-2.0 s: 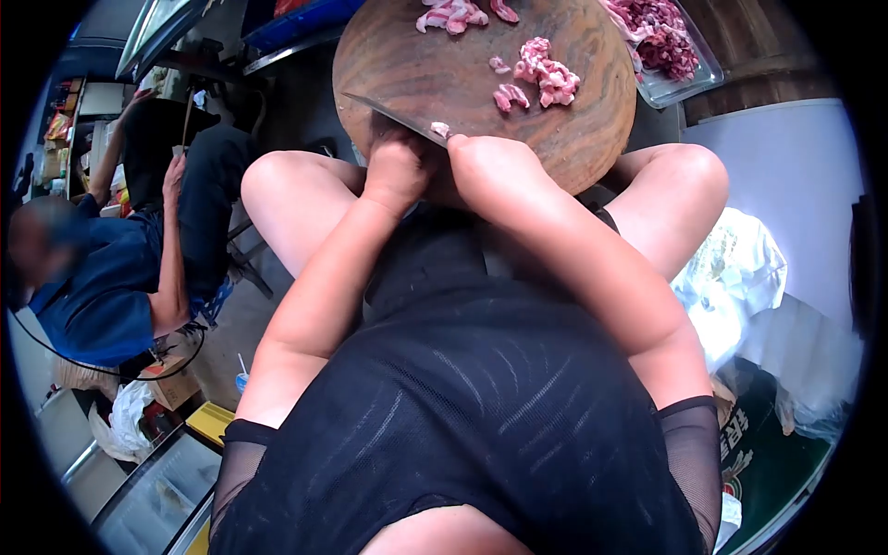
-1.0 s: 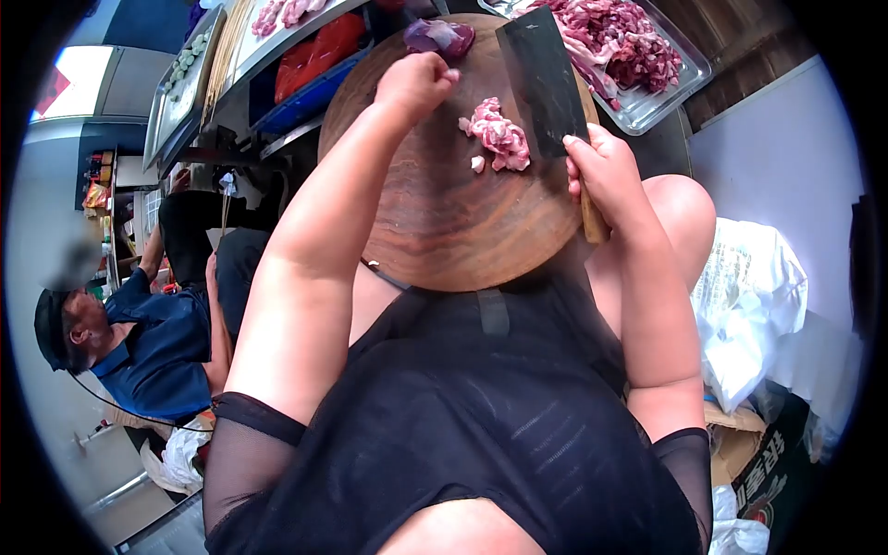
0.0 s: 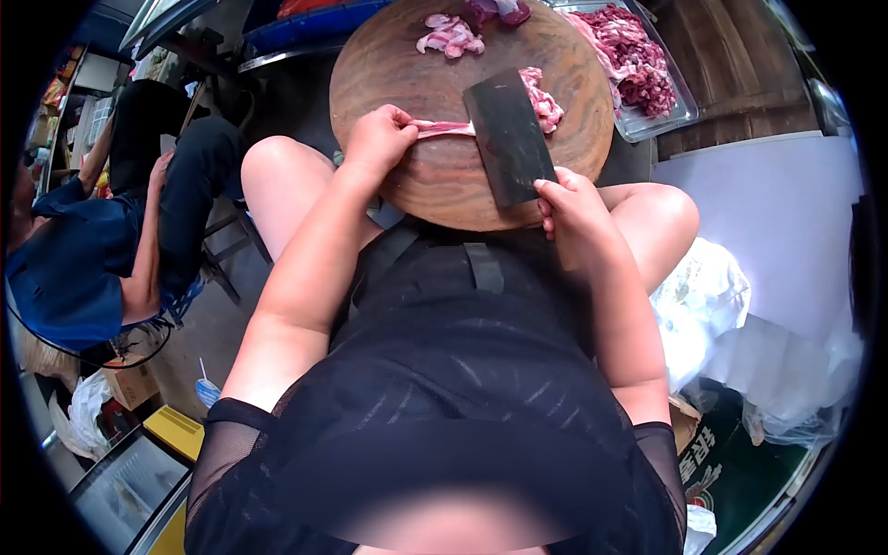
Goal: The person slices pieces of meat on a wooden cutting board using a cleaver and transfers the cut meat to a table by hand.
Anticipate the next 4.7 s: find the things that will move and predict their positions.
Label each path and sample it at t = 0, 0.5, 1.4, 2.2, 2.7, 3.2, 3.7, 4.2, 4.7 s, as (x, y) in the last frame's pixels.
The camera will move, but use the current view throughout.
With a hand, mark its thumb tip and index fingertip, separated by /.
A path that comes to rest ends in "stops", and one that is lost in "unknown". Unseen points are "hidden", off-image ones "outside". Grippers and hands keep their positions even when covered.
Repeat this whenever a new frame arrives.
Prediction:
steel cleaver with wooden handle: (513, 147) (491, 138) (490, 129) (479, 90) (451, 143) (456, 124) (566, 101) (543, 122) (515, 145)
red and white meat strip: (441, 129) (462, 126) (452, 125) (433, 127) (441, 126) (407, 119) hidden hidden hidden
red and white meat strip: hidden hidden hidden hidden hidden hidden (465, 29) (456, 67) (452, 135)
left hand: (414, 126)/(406, 123) (457, 137)/(465, 126) (431, 121)/(444, 107) (383, 113)/(386, 97) (431, 127)/(439, 124) (412, 121)/(407, 114) (473, 43)/(467, 39) (454, 49)/(450, 50) (437, 128)/(433, 120)
right hand: (537, 183)/(538, 192) (532, 187)/(531, 172) (530, 178)/(529, 163) (505, 139)/(510, 128) (502, 183)/(502, 184) (506, 159)/(508, 162) (571, 142)/(569, 150) (558, 158)/(560, 167) (534, 177)/(537, 185)

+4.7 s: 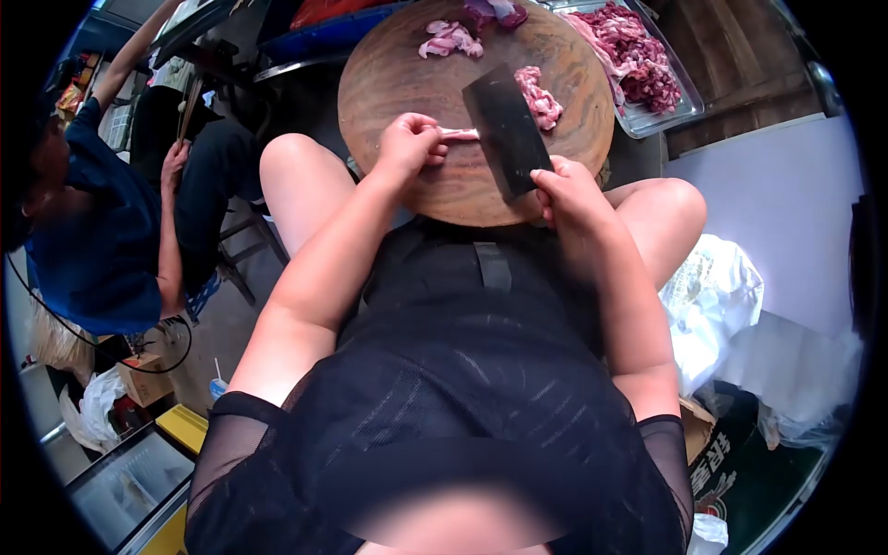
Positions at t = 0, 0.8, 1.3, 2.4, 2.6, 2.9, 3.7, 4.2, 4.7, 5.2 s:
steel cleaver with wooden handle: (512, 140) (475, 140) (495, 115) (455, 136) (442, 153) (396, 109) (552, 87) (541, 100) (532, 118) (519, 132)
red and white meat strip: (454, 135) (476, 128) (439, 131) (437, 133) (439, 131) (432, 124) hidden hidden hidden hidden
pink fatty meat strip: hidden hidden hidden hidden hidden hidden (442, 35) (426, 59) (449, 121) (461, 134)
left hand: (439, 128)/(435, 121) (462, 138)/(472, 129) (408, 127)/(410, 104) (425, 146)/(425, 130) (424, 137)/(428, 134) (428, 144)/(431, 130) (444, 48)/(434, 42) (426, 52)/(422, 51) (446, 119)/(440, 100) (447, 128)/(437, 101)
right hand: (532, 170)/(535, 178) (523, 180)/(524, 182) (529, 161)/(532, 153) (501, 172)/(505, 172) (496, 188)/(496, 188) (445, 142)/(445, 144) (568, 126)/(567, 135) (559, 139)/(564, 149) (550, 158)/(551, 168) (537, 175)/(537, 186)

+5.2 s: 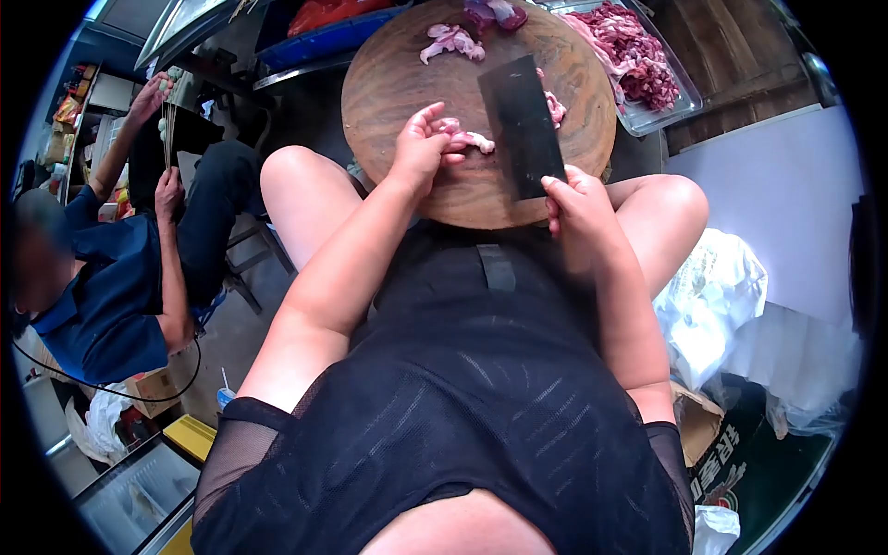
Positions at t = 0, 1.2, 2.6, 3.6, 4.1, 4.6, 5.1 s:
steel cleaver with wooden handle: (526, 136) (475, 149) (481, 167) (466, 158) (415, 122) (541, 110) (530, 114)
pink fatty meat strip: (466, 139) (479, 142) (463, 138) (451, 147) (437, 128) hidden hidden
small pale meat scrap: hidden hidden hidden hidden (478, 117) (498, 106) (494, 120)
left hand: (452, 133)/(441, 106) (471, 153)/(482, 144) (455, 146)/(457, 138) (440, 155)/(445, 149) (442, 156)/(446, 141) (478, 101)/(481, 94) (479, 134)/(471, 129)
right hand: (545, 179)/(545, 189) (521, 197)/(522, 194) (536, 195)/(537, 197) (514, 195)/(515, 191) (468, 159)/(468, 159) (575, 144)/(577, 149) (571, 153)/(566, 154)

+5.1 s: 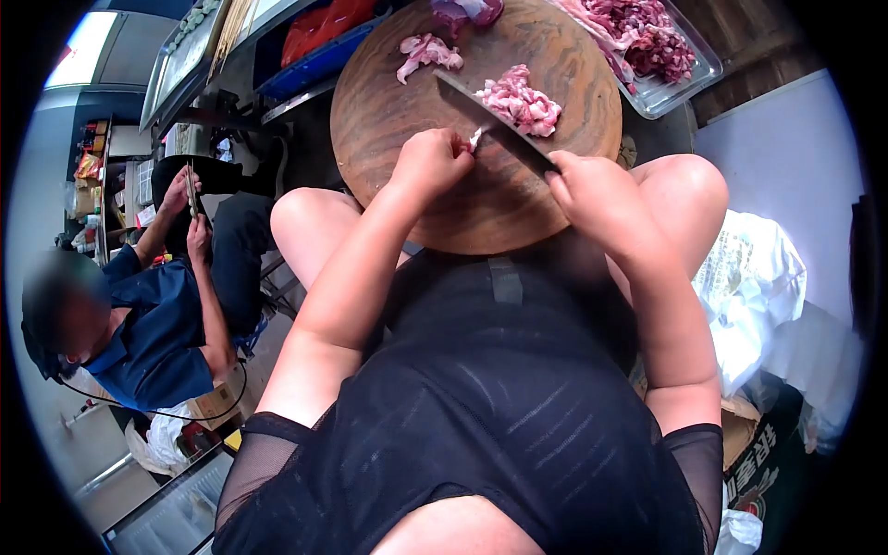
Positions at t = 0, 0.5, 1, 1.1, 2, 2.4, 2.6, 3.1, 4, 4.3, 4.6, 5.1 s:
steel cleaver with wooden handle: (505, 132) (474, 99) (570, 37) (570, 35) (516, 138) (537, 135) (526, 147) (529, 166) (444, 149) (481, 144) (480, 198) (435, 122)
small pale meat scrap: (475, 140) (508, 200) (527, 72) (531, 64) hidden hidden hidden hidden hidden hidden hidden hidden
long fatty meat strip: hidden hidden hidden hidden (391, 108) (462, 126) (460, 168) (458, 162) (476, 155) (443, 166) (460, 160) (446, 169)
left hand: (466, 154)/(459, 148) (491, 197)/(501, 188) (524, 97)/(522, 86) (541, 82)/(537, 72) (377, 103)/(373, 91) (438, 121)/(439, 108) (450, 164)/(448, 158) (422, 162)/(414, 153) (463, 173)/(473, 162) (436, 174)/(430, 146) (446, 172)/(445, 167) (438, 175)/(446, 156)
right hand: (557, 171)/(555, 169) (518, 132)/(517, 131) (588, 85)/(591, 100) (588, 81)/(592, 97) (555, 177)/(562, 187) (563, 174)/(567, 183) (555, 188)/(559, 200) (559, 200)/(568, 211) (498, 182)/(502, 182) (526, 190)/(526, 179) (531, 239)/(535, 234) (482, 159)/(485, 154)

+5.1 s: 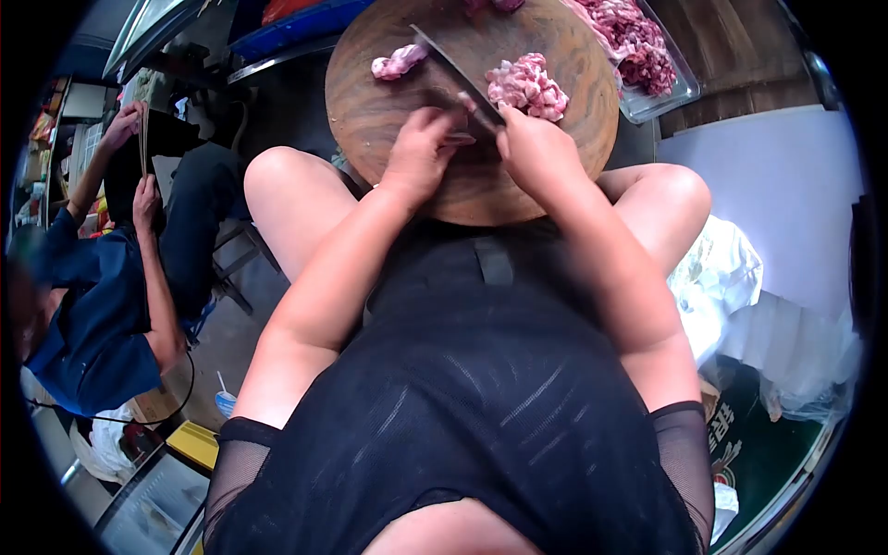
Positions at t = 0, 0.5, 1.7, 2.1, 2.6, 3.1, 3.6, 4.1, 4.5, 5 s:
steel cleaver with wooden handle: (463, 86) (475, 167) (539, 160) (540, 145) (541, 144) (537, 145) (542, 146) (512, 152) (538, 161) (474, 134)
pink fatty meat strip: hidden hidden (431, 57) (427, 64) (465, 123) (460, 141) (478, 127) (453, 143) (450, 135) (478, 124)
left hand: (447, 142)/(459, 123) (439, 144)/(442, 138) (428, 56)/(431, 47) (427, 65)/(414, 63) (458, 122)/(461, 119) (450, 154)/(443, 141) (463, 123)/(469, 114) (446, 128)/(439, 126) (402, 133)/(404, 120) (460, 136)/(481, 121)
right hand: (507, 130)/(506, 126) (531, 204)/(531, 202) (577, 215)/(578, 213) (572, 186)/(576, 188) (570, 189)/(574, 190) (567, 190)/(571, 190) (568, 190)/(571, 192) (539, 193)/(544, 204) (569, 208)/(570, 211) (528, 175)/(526, 179)

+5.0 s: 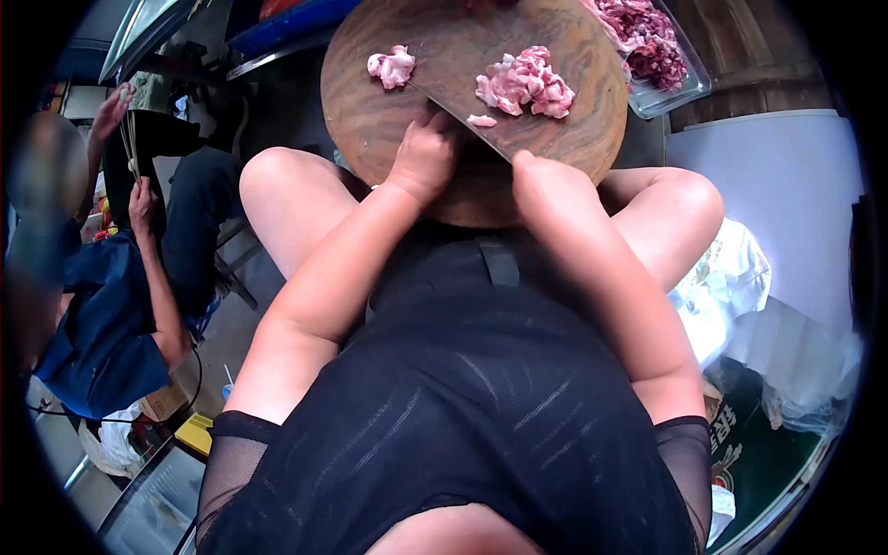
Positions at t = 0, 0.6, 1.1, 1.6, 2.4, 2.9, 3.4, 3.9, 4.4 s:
steel cleaver with wooden handle: (473, 133) (489, 165) (479, 116) (467, 169) (523, 128) (540, 154) (542, 138) (546, 138) (484, 167)
pink fatty meat strip: (479, 122) (462, 131) (434, 137) (444, 138) (428, 118) hidden hidden hidden hidden
pale fatty meat strip: hidden hidden hidden hidden hidden hidden (408, 67) (449, 138) (467, 136)
left hand: (460, 135)/(482, 119) (442, 139)/(445, 131) (424, 143)/(419, 119) (424, 143)/(424, 140) (416, 114)/(414, 107) (418, 48)/(410, 41) (414, 31)/(419, 39) (428, 141)/(428, 145) (451, 145)/(463, 138)
right hand: (530, 177)/(529, 181) (546, 209)/(548, 209) (533, 160)/(533, 160) (526, 220)/(526, 220) (569, 170)/(567, 170) (583, 203)/(585, 206) (578, 186)/(582, 191) (579, 187)/(581, 193) (540, 211)/(543, 212)

